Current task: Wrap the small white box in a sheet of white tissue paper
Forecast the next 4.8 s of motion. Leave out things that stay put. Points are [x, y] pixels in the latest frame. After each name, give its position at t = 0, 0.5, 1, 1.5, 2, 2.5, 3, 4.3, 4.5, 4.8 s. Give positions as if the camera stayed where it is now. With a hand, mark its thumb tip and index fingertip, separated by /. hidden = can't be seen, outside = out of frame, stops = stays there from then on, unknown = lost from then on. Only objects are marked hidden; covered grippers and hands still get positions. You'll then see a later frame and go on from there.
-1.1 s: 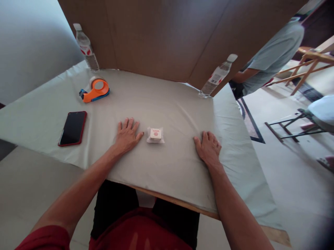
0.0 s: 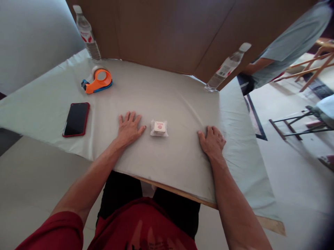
left hand: [143, 126]/[140, 116] [143, 126]/[140, 116] [143, 126]/[140, 116] [143, 126]/[139, 116] [143, 125]/[140, 116] [143, 126]/[140, 116] [143, 126]/[140, 116] [143, 126]/[140, 117] [142, 125]/[139, 117] [148, 122]/[146, 113]
right hand: [200, 131]/[206, 127] [200, 131]/[205, 126] [200, 131]/[206, 126] [199, 131]/[205, 126] [199, 131]/[206, 126] [200, 131]/[205, 126] [201, 131]/[205, 126] [203, 132]/[206, 127] [201, 129]/[205, 122] [165, 134]/[166, 113]

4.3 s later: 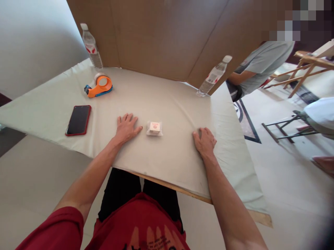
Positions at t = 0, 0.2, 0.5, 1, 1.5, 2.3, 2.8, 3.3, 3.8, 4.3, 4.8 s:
small white box with red logo: [155, 128] [155, 128] [155, 128] [155, 127] [156, 128] [155, 133] [157, 133] [160, 130] [153, 136] [158, 135] [157, 132]
white tissue paper sheet: [154, 129] [154, 129] [154, 129] [155, 126] [156, 126] [155, 133] [158, 130] [160, 127] [161, 129] [158, 125] [164, 123]
left hand: [140, 127]/[138, 119] [139, 126]/[137, 119] [145, 123]/[144, 115] [153, 128]/[151, 113] [151, 131]/[154, 113] [152, 134]/[157, 118] [152, 134]/[158, 118] [153, 135]/[159, 117] [157, 126]/[159, 126] [154, 124]/[158, 118] [157, 126]/[153, 120]
right hand: [195, 133]/[199, 129] [194, 130]/[197, 124] [160, 133]/[162, 114] [159, 131]/[159, 116] [159, 129]/[160, 121] [161, 130]/[158, 132] [169, 121]/[166, 123] [166, 120]/[164, 127] [174, 115]/[170, 121] [157, 126]/[160, 119] [170, 118]/[166, 121]

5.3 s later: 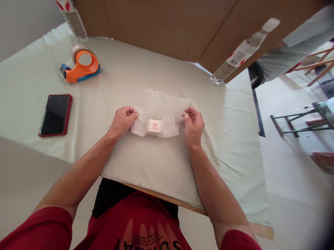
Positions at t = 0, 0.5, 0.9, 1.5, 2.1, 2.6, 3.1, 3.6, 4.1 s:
small white box with red logo: [154, 126] [156, 126] [154, 127] [203, 131] stops
white tissue paper sheet: [160, 115] [156, 117] [153, 131] [153, 131] [153, 131] [153, 127] stops
left hand: [137, 115]/[136, 114] [150, 125]/[151, 110] [145, 128]/[150, 119] [151, 150]/[156, 120] [146, 146]/[149, 116] [145, 128]/[148, 122] [150, 142]/[151, 125] [147, 135]/[148, 120] [147, 137]/[148, 121]
right hand: [185, 113]/[187, 109] [162, 131]/[159, 123] [161, 140]/[161, 138] [197, 136]/[206, 123] [161, 131]/[163, 120] [169, 129]/[167, 121] [159, 134]/[162, 119] [160, 134]/[162, 124] [196, 131]/[207, 120]

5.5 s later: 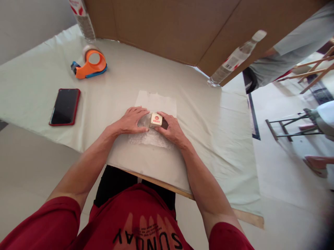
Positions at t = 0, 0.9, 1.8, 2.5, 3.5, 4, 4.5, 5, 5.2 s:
white tissue paper sheet: [154, 119] [154, 119] [154, 114] [155, 112] [154, 113] [156, 115] [158, 114] [157, 111] [156, 112]
left hand: [148, 131]/[150, 113] [145, 121]/[150, 113] [154, 124]/[159, 111] [153, 126]/[152, 118] [154, 118]/[150, 120] [154, 118]/[151, 119] [154, 119]/[151, 119] [152, 117]/[149, 118] [148, 120]/[149, 116]
right hand: [155, 127]/[155, 112] [158, 148]/[156, 139] [164, 127]/[162, 128] [164, 122]/[164, 125] [161, 118]/[162, 121] [210, 154]/[195, 163] unknown

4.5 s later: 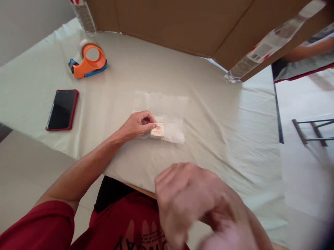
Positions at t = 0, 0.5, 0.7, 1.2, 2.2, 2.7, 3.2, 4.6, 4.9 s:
small white box with red logo: [158, 130] [153, 130] [154, 128] [148, 132] [156, 131] [160, 130] [160, 130] [164, 132] [163, 133]
white tissue paper sheet: [161, 118] [160, 114] [159, 116] [155, 115] [166, 114] [165, 118] [166, 120] stops
left hand: [156, 125]/[152, 125] [153, 123]/[151, 124] [149, 127]/[150, 121] [135, 126]/[127, 116] [153, 130]/[154, 127] [154, 130]/[155, 129] [154, 130]/[158, 128] [156, 135]/[163, 131] [156, 135]/[161, 129]

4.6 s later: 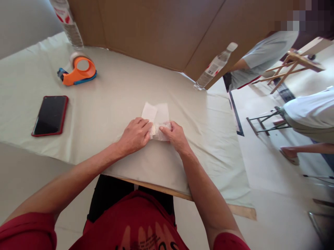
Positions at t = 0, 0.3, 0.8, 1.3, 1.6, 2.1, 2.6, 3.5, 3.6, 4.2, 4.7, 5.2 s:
white tissue paper sheet: [156, 121] [155, 119] [150, 116] [148, 115] [148, 116] [148, 118] [150, 118] [151, 118] [151, 118] [150, 125] [150, 132] [149, 131]
left hand: [147, 131]/[153, 128] [147, 131]/[151, 127] [147, 131]/[152, 121] [150, 128]/[150, 119] [148, 129]/[149, 115] [147, 128]/[154, 121] [147, 128]/[153, 124] [148, 128]/[152, 124] [148, 128]/[151, 124] [148, 127]/[147, 118] [149, 130]/[146, 127] [149, 135]/[153, 120]
right hand: [161, 127]/[163, 126] [159, 125]/[161, 128] [154, 128]/[149, 126] [150, 136]/[147, 127] [153, 131]/[149, 124] [153, 119]/[149, 119] [151, 108]/[153, 109] [150, 104]/[153, 108] [150, 105]/[154, 109] [151, 118]/[151, 120] [151, 131]/[148, 131] [150, 131]/[148, 132]

